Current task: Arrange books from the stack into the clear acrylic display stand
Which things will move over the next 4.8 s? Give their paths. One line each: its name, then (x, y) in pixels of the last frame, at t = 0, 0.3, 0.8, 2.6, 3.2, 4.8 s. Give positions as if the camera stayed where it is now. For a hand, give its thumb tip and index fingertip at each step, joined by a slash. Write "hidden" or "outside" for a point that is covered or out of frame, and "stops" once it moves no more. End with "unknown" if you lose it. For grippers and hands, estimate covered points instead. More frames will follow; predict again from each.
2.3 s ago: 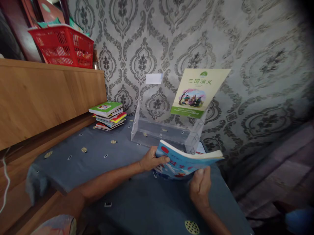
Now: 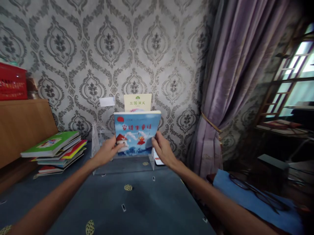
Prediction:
blue fairy tale book: (137, 134) (136, 98) (137, 101) (137, 112) stops
left hand: (124, 143)/(123, 141) (125, 108)/(125, 105) (128, 107)/(129, 106) unknown
right hand: (152, 138)/(149, 137) (152, 104)/(149, 103) (150, 103)/(149, 102) (150, 113)/(149, 110) (150, 116)/(147, 117) (152, 117)/(149, 115)

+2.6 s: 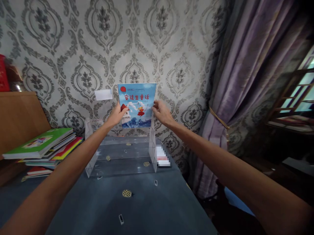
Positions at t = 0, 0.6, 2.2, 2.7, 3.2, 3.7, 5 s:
right hand: (152, 108)/(151, 104) (152, 111)/(148, 112) (155, 113)/(151, 110) (139, 158)/(138, 164) (100, 203)/(102, 215) stops

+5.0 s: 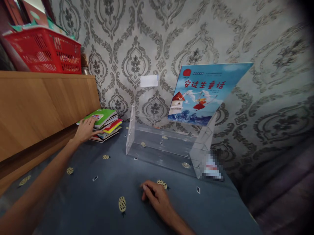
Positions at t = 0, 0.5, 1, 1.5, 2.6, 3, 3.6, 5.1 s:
bright green book: (100, 117) (99, 120) (96, 127) (98, 168) (99, 184) (102, 192) (122, 210) (170, 231)
left hand: (101, 127)/(98, 119) (98, 128)/(98, 124) (97, 139)/(102, 129) (109, 183)/(109, 170) (106, 163)/(106, 154) (110, 167)/(111, 158) (129, 178)/(131, 167) (164, 191)/(167, 181)
right hand: (142, 184)/(140, 193) (142, 184)/(140, 194) (142, 184)/(140, 193) (142, 184)/(140, 194) (142, 186)/(140, 196) (142, 186)/(140, 196) (157, 186)/(153, 183) (189, 186)/(184, 181)

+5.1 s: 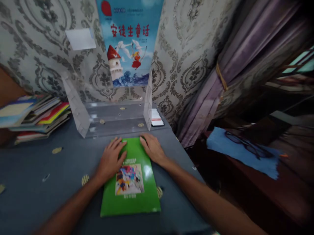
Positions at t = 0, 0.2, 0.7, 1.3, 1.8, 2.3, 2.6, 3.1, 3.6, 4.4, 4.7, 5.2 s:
bright green book: (130, 174) (131, 173) (129, 172) (124, 169) (126, 169) (124, 170) (125, 170) (126, 170) (118, 171) (116, 171) stops
left hand: (125, 151)/(127, 143) (124, 151)/(126, 144) (125, 151)/(127, 143) (131, 146)/(135, 141) (142, 150)/(147, 144) (153, 155)/(151, 148) (153, 152)/(151, 148) (152, 152)/(150, 149) (144, 165)/(145, 158) (139, 168)/(143, 158) (140, 166)/(143, 158) (141, 165)/(142, 159)
right hand: (142, 139)/(140, 136) (153, 137)/(153, 132) (153, 139)/(149, 134) (150, 140)/(145, 136) (154, 137)/(148, 134) (158, 139)/(152, 137) (159, 138)/(154, 139) (161, 137)/(156, 139) (151, 149)/(153, 157) (152, 150)/(148, 154) stops

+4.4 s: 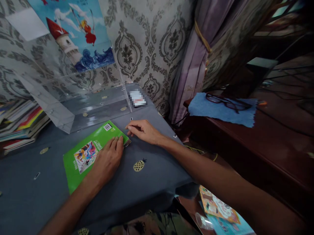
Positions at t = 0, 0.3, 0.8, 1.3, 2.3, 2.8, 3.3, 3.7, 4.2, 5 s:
bright green book: (94, 154) (94, 154) (93, 154) (93, 154) (92, 154) (93, 154) (93, 155) (92, 154) (95, 154) (106, 144)
left hand: (120, 147)/(124, 137) (120, 145)/(123, 137) (120, 144)/(122, 139) (117, 144)/(122, 139) (115, 148)/(123, 137) (118, 149)/(124, 139) (118, 150)/(123, 140) (121, 150)/(124, 140) (82, 154)/(84, 144) (94, 156)/(88, 160)
right hand: (128, 127)/(125, 132) (128, 129)/(124, 132) (128, 129)/(125, 133) (127, 128)/(124, 131) (127, 129)/(124, 131) (127, 132)/(123, 131) (128, 131)/(123, 131) (126, 135)/(123, 135) (127, 144)/(121, 142) (119, 119)/(114, 119)

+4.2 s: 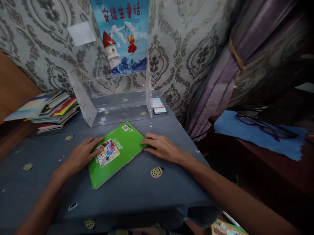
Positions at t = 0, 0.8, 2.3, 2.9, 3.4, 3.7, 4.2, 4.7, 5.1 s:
bright green book: (114, 151) (124, 143) (125, 142) (125, 143) (126, 143) (125, 143) (124, 143) (122, 145) (123, 146)
left hand: (102, 147)/(103, 139) (114, 153)/(107, 155) (133, 165)/(135, 155) (132, 165)/(135, 156) (132, 165)/(135, 156) (133, 168)/(135, 156) (133, 169)/(134, 156) (131, 175)/(141, 167) (122, 152)/(127, 143)
right hand: (145, 148)/(140, 144) (139, 122)/(133, 122) (143, 154)/(138, 151) (143, 155)/(139, 153) (143, 157)/(143, 161) (146, 169)/(142, 169) (152, 175)/(143, 168) (151, 172)/(142, 170) (134, 157)/(129, 147)

